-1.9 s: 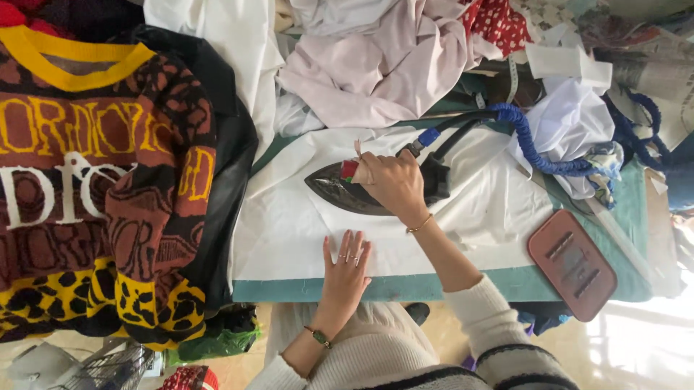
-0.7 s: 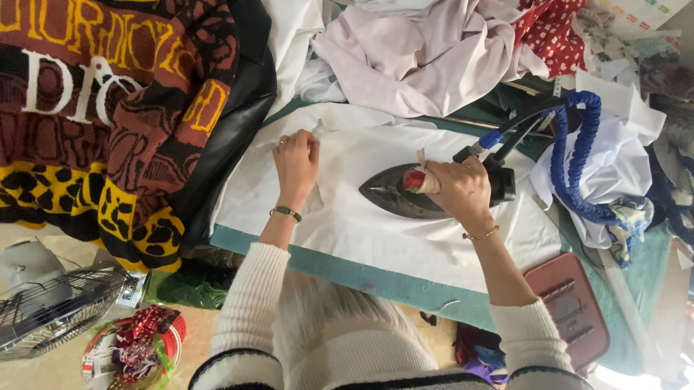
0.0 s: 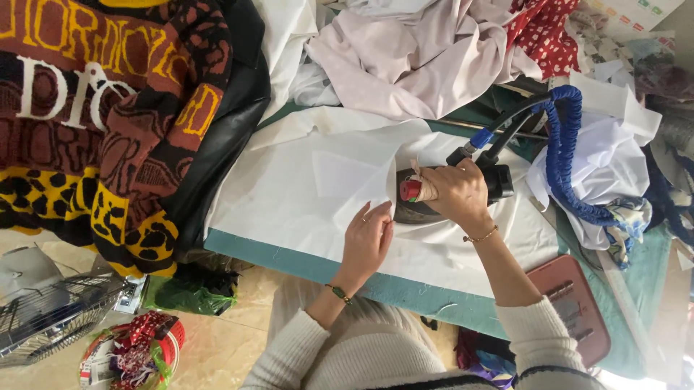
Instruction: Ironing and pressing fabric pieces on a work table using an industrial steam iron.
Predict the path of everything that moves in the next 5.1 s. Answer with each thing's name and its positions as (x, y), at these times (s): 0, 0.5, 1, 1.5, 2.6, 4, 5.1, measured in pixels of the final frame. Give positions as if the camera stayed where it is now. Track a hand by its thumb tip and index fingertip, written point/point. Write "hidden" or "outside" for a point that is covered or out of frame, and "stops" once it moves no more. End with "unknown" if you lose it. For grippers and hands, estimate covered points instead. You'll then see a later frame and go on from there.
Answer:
black steam iron with red handle: (447, 193) (401, 192) (408, 186) (446, 189) (423, 192) (597, 318) (592, 317)
white pressing cloth: (450, 217) (419, 215) (414, 217) (446, 216) (446, 216) (451, 196) hidden
left hand: (392, 221)/(388, 220) (314, 150)/(304, 133) (314, 157)/(313, 145) (331, 197)/(330, 167) (369, 225)/(359, 174) (367, 181)/(367, 182) (309, 185)/(309, 176)
right hand: (421, 184)/(423, 176) (390, 177)/(394, 166) (388, 166)/(394, 160) (415, 172)/(420, 166) (411, 167)/(417, 160) (637, 316)/(624, 328) unknown

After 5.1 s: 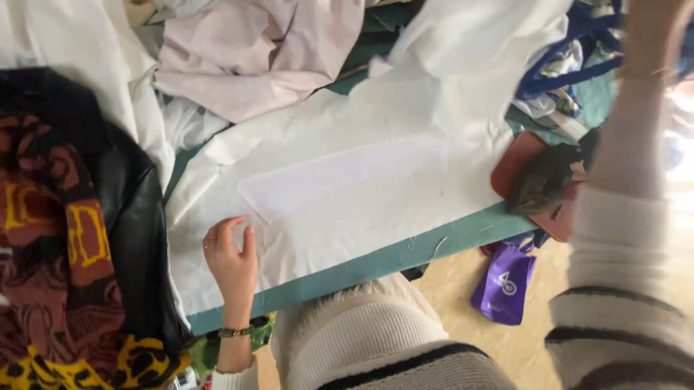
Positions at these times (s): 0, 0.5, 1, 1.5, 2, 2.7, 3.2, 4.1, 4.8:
white collar fabric strip: (352, 171) (352, 171) (347, 175) (340, 167) (268, 181) (303, 215) (305, 201) (345, 172) (454, 133)
left hand: (250, 230)/(243, 222) (257, 196)/(245, 178) (259, 201)/(242, 193) (231, 183)/(220, 180) (68, 220)/(3, 212) (97, 287)/(36, 289) (89, 264)/(50, 256) (154, 197)/(124, 187) (218, 158)/(174, 124)

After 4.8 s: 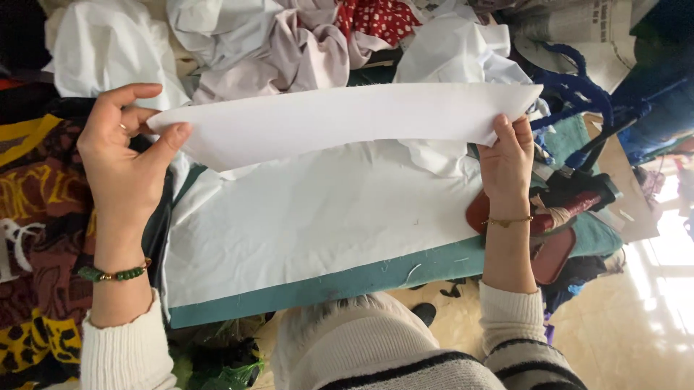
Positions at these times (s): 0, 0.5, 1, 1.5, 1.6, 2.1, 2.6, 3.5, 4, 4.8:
white collar fabric strip: (347, 115) (350, 115) (362, 123) (348, 132) (351, 135) (345, 195) (347, 245) (331, 195) stops
left hand: (185, 123)/(158, 93) (167, 137)/(136, 102) (186, 150)/(154, 117) (188, 147)/(178, 121) (192, 151)/(186, 130) (233, 204)/(235, 192) (235, 250)/(236, 244) (244, 196)/(235, 184) (240, 191)/(233, 178) (241, 194)/(230, 180)
right hand: (501, 118)/(505, 111) (480, 120)/(482, 116) (467, 132)/(469, 127) (466, 138)/(467, 138) (467, 140)/(467, 136) (432, 185)/(434, 183) (425, 232)/(429, 220) (320, 234)/(327, 211) (301, 253)/(304, 224) (318, 237)/(319, 211)

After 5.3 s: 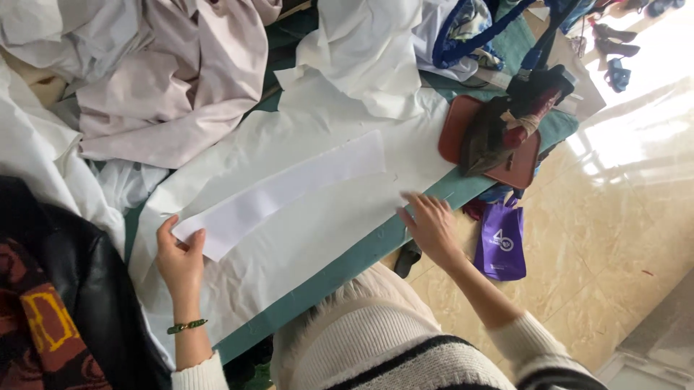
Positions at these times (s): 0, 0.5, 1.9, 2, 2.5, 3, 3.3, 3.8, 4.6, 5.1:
black steam iron with red handle: (512, 125) (512, 125) (512, 125) (512, 125) (508, 124) (474, 148) (349, 188) (241, 221) (236, 218) (235, 219)
left hand: (201, 234)/(175, 220) (204, 247)/(173, 239) (398, 201)/(373, 171) (397, 200)/(374, 170) (255, 231)/(223, 220) (231, 243)/(199, 238) (223, 253)/(190, 250) (208, 268)/(180, 265) stops
right hand: (393, 215)/(400, 201) (386, 172)/(389, 150) (479, 175)/(489, 144) (488, 167)/(501, 131) (525, 132)/(508, 105) (470, 151)/(474, 133) (335, 207)/(319, 168) (214, 250)/(207, 206) (197, 244)/(206, 205) (197, 243)/(209, 208)

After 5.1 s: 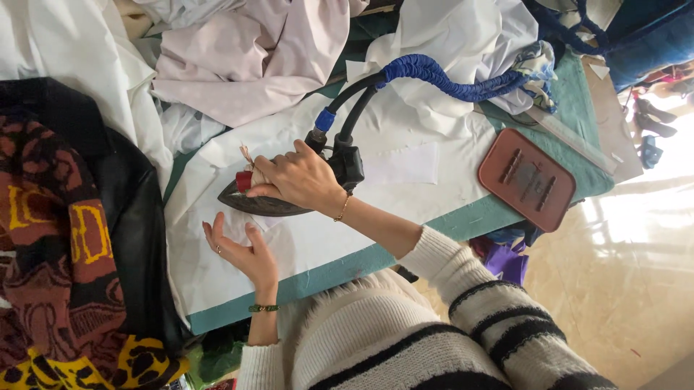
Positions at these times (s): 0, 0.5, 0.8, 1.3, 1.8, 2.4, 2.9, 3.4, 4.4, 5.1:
black steam iron with red handle: (288, 184) (311, 182) (355, 176) (327, 177) (291, 177) (397, 209) (550, 176) (558, 174) stops
white pressing cloth: (439, 52) (439, 52) (439, 52) (439, 52) (439, 52) (439, 52) (439, 52) (439, 52) (396, 87) (365, 43)
left hand: (249, 226)/(222, 215) (250, 224)/(224, 215) (265, 220)/(242, 207) (279, 234)/(254, 217) (293, 243)/(287, 227) (310, 236)/(296, 216) (385, 195)/(373, 163) (332, 196)/(310, 177) (397, 80)/(385, 79) (281, 9)/(269, 6)
right hand: (250, 196)/(268, 168) (275, 190)/(282, 163) (330, 184)/(333, 158) (299, 182)/(306, 159) (243, 184)/(249, 140) (368, 195)/(351, 179) (548, 171)/(539, 161) (518, 61)/(532, 59) (397, 72)/(403, 67) (474, 20)/(470, 5)

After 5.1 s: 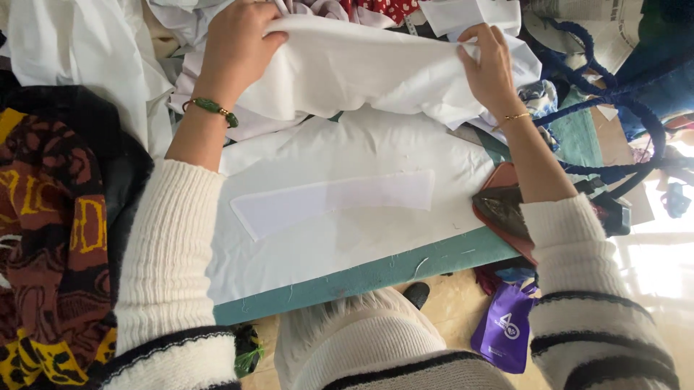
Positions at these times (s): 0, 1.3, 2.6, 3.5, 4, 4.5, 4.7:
white pressing cloth: (363, 70) (374, 133) (362, 117) (362, 117) (364, 116) (362, 112) (361, 102)
left hand: (283, 35)/(272, 32) (272, 132)/(276, 123) (365, 225)/(357, 192) (325, 157)/(327, 132) (345, 124)/(342, 92) (302, 77)/(302, 70) (289, 62)/(296, 59)
right hand: (466, 55)/(462, 42) (497, 119)/(488, 109) (381, 225)/(374, 193) (439, 137)/(442, 118) (388, 114)/(382, 100) (404, 103)/(405, 90) (434, 96)/(438, 79)

